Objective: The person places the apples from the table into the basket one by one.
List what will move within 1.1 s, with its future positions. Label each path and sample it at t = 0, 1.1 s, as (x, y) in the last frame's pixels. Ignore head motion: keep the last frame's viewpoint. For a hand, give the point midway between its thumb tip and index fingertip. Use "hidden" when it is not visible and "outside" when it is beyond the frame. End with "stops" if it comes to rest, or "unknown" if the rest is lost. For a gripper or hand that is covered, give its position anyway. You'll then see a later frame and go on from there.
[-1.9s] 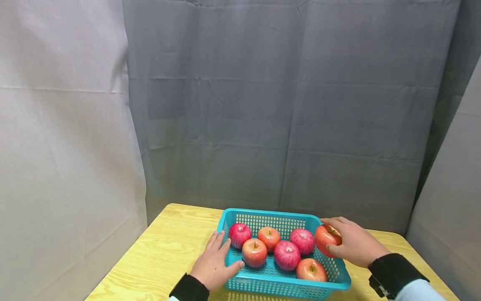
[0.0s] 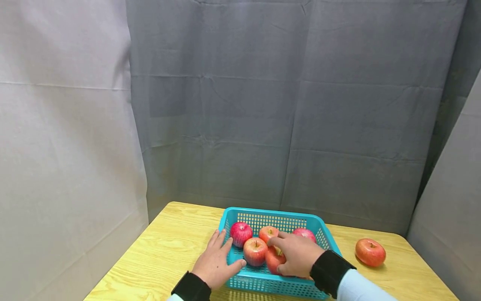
right hand: (277, 254) (283, 264)

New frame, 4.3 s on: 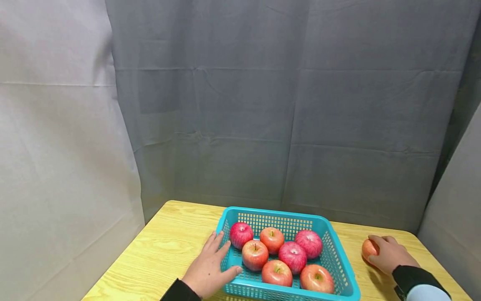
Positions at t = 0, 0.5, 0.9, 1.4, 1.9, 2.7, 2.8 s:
red-orange apple: (374, 252) (377, 256) (380, 261) (382, 258) (375, 244) (323, 233) (313, 233)
right hand: (371, 245) (374, 248) (377, 253) (379, 246) (372, 235) (324, 228) (316, 228)

